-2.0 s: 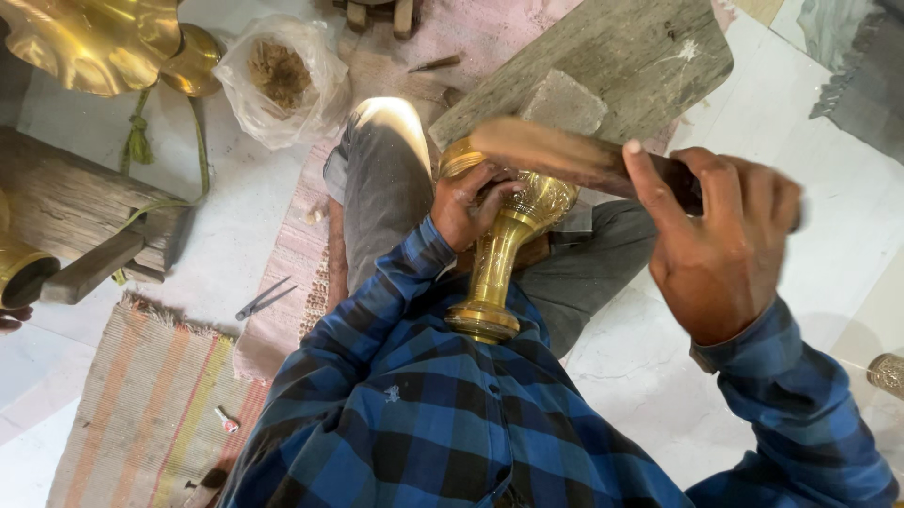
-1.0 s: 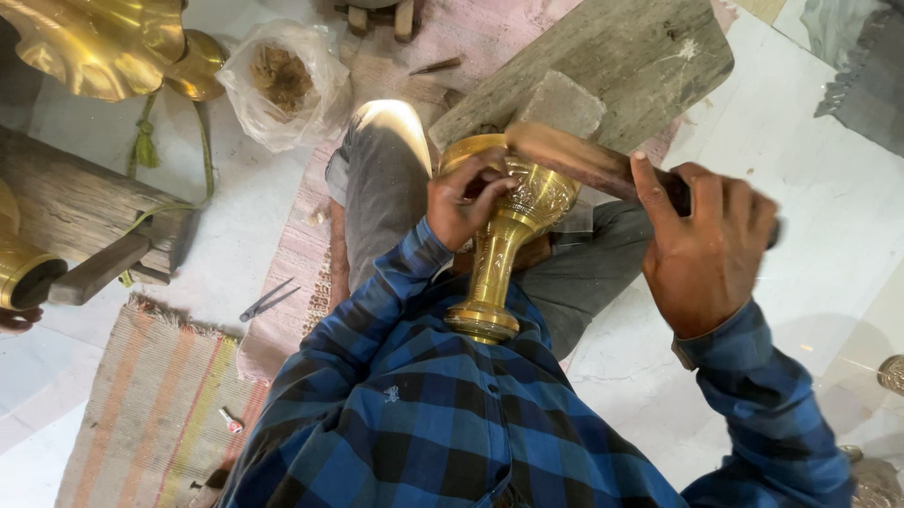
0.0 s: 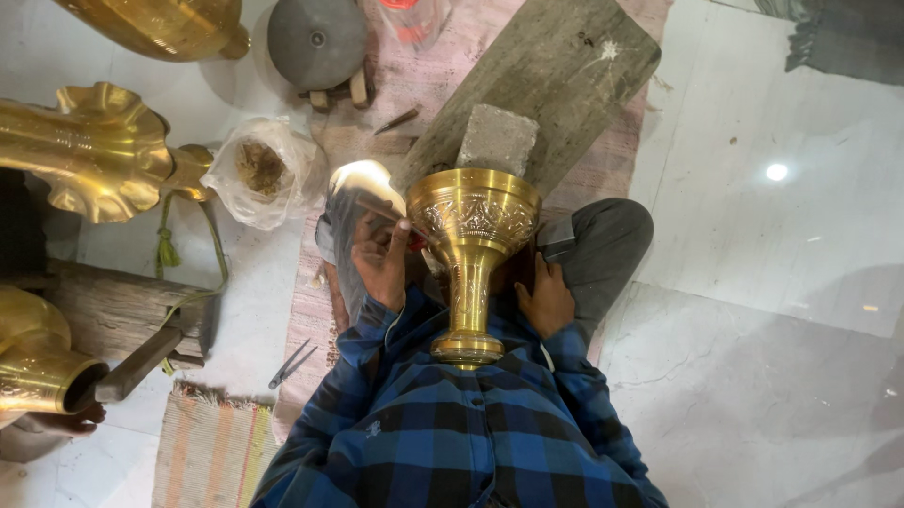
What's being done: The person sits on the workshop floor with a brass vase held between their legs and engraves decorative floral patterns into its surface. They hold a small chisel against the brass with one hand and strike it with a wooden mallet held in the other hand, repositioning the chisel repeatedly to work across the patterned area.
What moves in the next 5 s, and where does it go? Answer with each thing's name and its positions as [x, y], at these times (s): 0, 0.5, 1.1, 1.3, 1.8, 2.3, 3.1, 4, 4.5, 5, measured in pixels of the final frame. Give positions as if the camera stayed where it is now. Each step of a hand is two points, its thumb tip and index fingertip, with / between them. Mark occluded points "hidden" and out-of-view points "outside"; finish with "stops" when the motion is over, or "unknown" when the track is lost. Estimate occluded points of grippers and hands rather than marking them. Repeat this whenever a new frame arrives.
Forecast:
wooden mallet stick: hidden hidden [552, 211] [552, 211] [552, 211] [552, 211] [552, 211] [544, 220] [693, 225] [574, 172]
small engraving chisel: [381, 213] [388, 237] [446, 299] [450, 305] [431, 293] [431, 293] [419, 299] [435, 199] [453, 205] [455, 208]
left hand: [406, 221]/[389, 204] [409, 246]/[394, 224] [471, 302]/[457, 284] [476, 308]/[462, 294] [448, 292]/[433, 276] [447, 292]/[431, 274] [432, 299]/[424, 294] [453, 214]/[438, 186] [473, 213]/[462, 186] [474, 215]/[463, 189]
right hand: [516, 282]/[540, 248] [503, 285]/[513, 261] [480, 289]/[462, 289] [481, 284]/[456, 284] [477, 280]/[456, 269] [471, 291]/[448, 283] [476, 306]/[461, 286] [513, 253]/[513, 243] [607, 251]/[651, 195] [595, 215]/[580, 145]

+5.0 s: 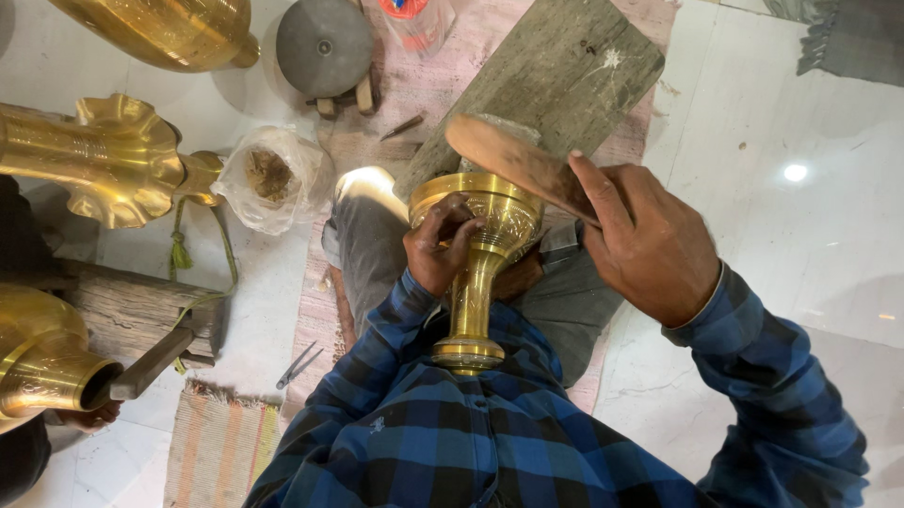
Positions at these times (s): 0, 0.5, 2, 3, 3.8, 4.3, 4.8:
wooden mallet stick: [568, 186] [580, 191] [644, 162] [647, 243] [551, 273] [560, 293] [612, 290]
small engraving chisel: [458, 214] [460, 221] [505, 199] [530, 223] [539, 222] [540, 250] [543, 247]
left hand: [477, 221]/[465, 196] [478, 224]/[466, 209] [498, 215]/[514, 174] [506, 232]/[549, 214] [515, 236]/[556, 211] [511, 251]/[554, 248] [511, 248]/[556, 246]
right hand: [594, 224]/[577, 156] [599, 206]/[550, 174] [629, 214]/[645, 176] [611, 281]/[653, 245] [539, 318]/[566, 278] [551, 321]/[573, 285] [574, 325]/[612, 296]

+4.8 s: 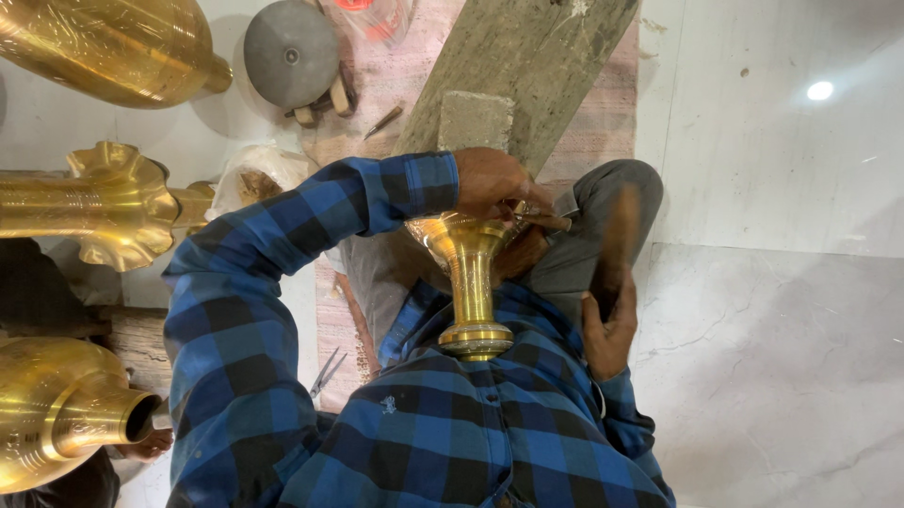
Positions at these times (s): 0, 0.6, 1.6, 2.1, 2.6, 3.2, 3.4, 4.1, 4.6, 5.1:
wooden mallet stick: [617, 251] [618, 264] [629, 266] [601, 256] [641, 257] [640, 250] [653, 248] [643, 249] [644, 247] [640, 237]
small engraving chisel: [542, 219] [538, 222] [534, 220] [538, 215] [533, 213] [535, 209] [535, 207] [533, 208] stops
left hand: [510, 225]/[555, 215] [507, 230]/[552, 219] [501, 227]/[548, 217] [508, 221]/[550, 204] [506, 224]/[544, 202] [508, 220]/[542, 199] [508, 222]/[543, 197] [508, 219]/[544, 200] [508, 219]/[544, 190] [502, 219]/[545, 191]
right hand: [589, 293]/[623, 257] [593, 296]/[621, 268] [601, 290]/[636, 262] [592, 285]/[622, 255] [607, 280]/[645, 252] [596, 279]/[642, 249] [603, 277]/[649, 248] [606, 277]/[650, 248] [606, 270]/[651, 239] [606, 271]/[647, 238]

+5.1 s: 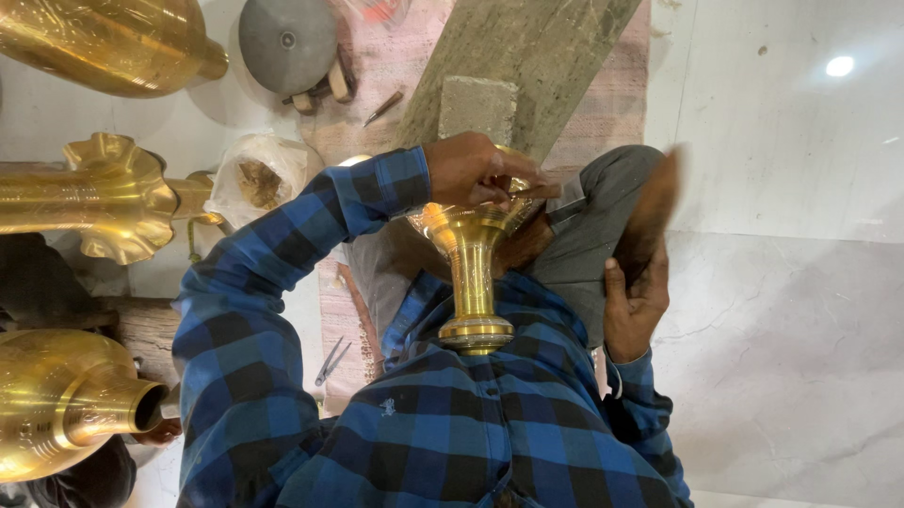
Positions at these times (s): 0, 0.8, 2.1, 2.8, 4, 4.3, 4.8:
wooden mallet stick: [648, 226] [620, 216] [628, 205] [613, 197] [655, 209] [588, 199] [586, 181]
small engraving chisel: [533, 192] [533, 185] [527, 179] [524, 177] [519, 173] [481, 130] [507, 153]
left hand: [505, 208]/[550, 179] [508, 204]/[547, 169] [503, 195]/[539, 159] [504, 200]/[535, 162] [499, 191]/[528, 151] [482, 160]/[480, 99] [495, 182]/[512, 130]
right hand: [612, 261]/[655, 226] [625, 262]/[644, 216] [632, 242]/[654, 196] [631, 237]/[635, 192] [633, 228]/[650, 193] [608, 244]/[613, 196] [628, 223]/[612, 174]

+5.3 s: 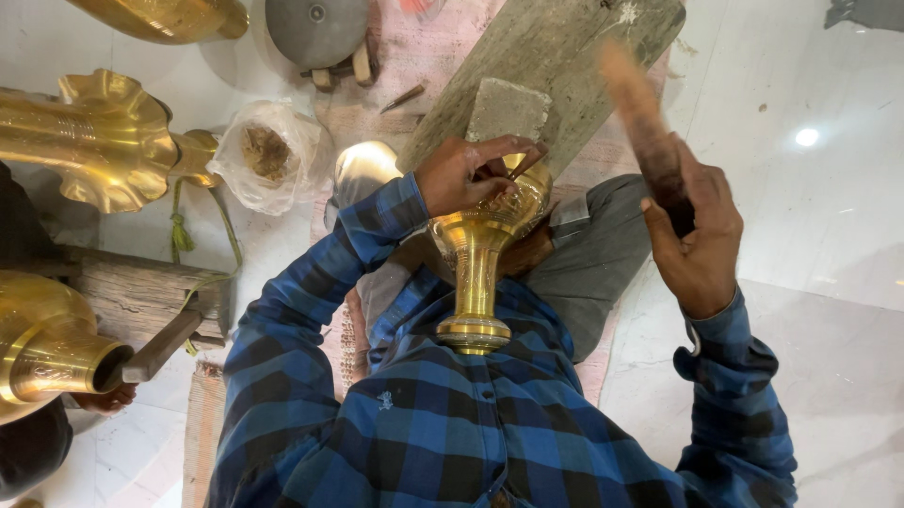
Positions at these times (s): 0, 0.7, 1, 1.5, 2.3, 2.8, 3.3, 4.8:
wooden mallet stick: [653, 144] [626, 156] [647, 137] [622, 145] [625, 137] [630, 128] [627, 117] [599, 122]
small engraving chisel: [525, 162] [527, 159] [523, 159] [523, 158] [521, 155] [517, 153] [513, 152] [500, 161]
left hand: [508, 189]/[536, 142] [513, 184]/[537, 138] [513, 189]/[530, 140] [511, 185]/[531, 141] [508, 181]/[527, 129] [508, 178]/[523, 130] [510, 182]/[516, 131] [503, 186]/[493, 138]
right hand: [652, 201]/[678, 136] [662, 197]/[655, 142] [661, 194]/[679, 135] [652, 187]/[650, 128] [644, 181]/[656, 116] [661, 175]/[665, 114] [668, 169]/[666, 100] [653, 155]/[632, 104]

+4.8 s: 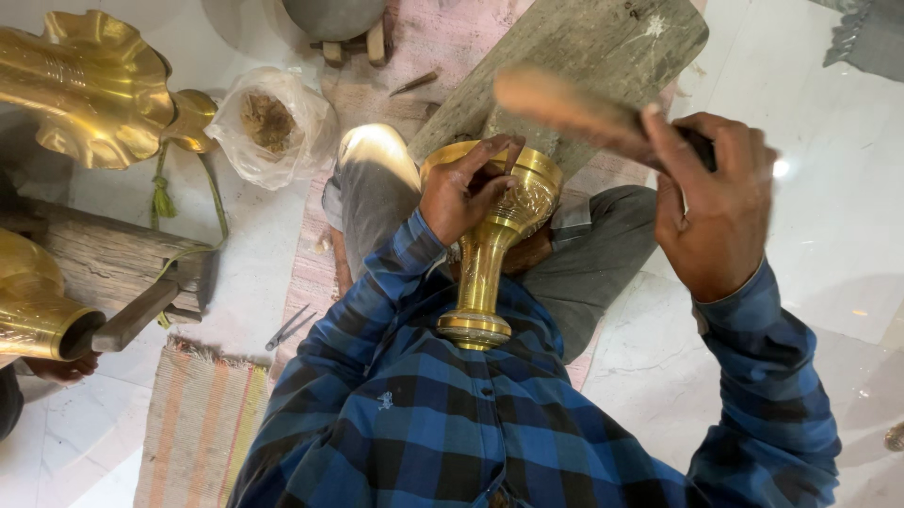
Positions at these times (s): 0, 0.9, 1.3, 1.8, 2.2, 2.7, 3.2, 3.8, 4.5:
wooden mallet stick: [621, 130] [629, 151] [615, 176] [617, 153] [589, 129] [580, 132] [575, 140] [608, 148] [606, 152]
small engraving chisel: [511, 158] [508, 158] [473, 161] [480, 173] [486, 173] [487, 171] [483, 173] [478, 182] [478, 184]
left hand: [511, 184]/[508, 135] [508, 184]/[502, 139] [488, 182]/[469, 140] [495, 189]/[479, 155] [497, 189]/[483, 155] [500, 191]/[484, 156] [495, 189]/[479, 153] [496, 189]/[483, 163] [497, 188]/[484, 162]
right hand: [669, 168]/[658, 116] [663, 172]/[627, 133] [643, 196]/[617, 158] [656, 188]/[618, 146] [641, 164]/[605, 109] [632, 160]/[583, 116] [637, 170]/[571, 123] [624, 163]/[571, 136] [615, 164]/[565, 140]

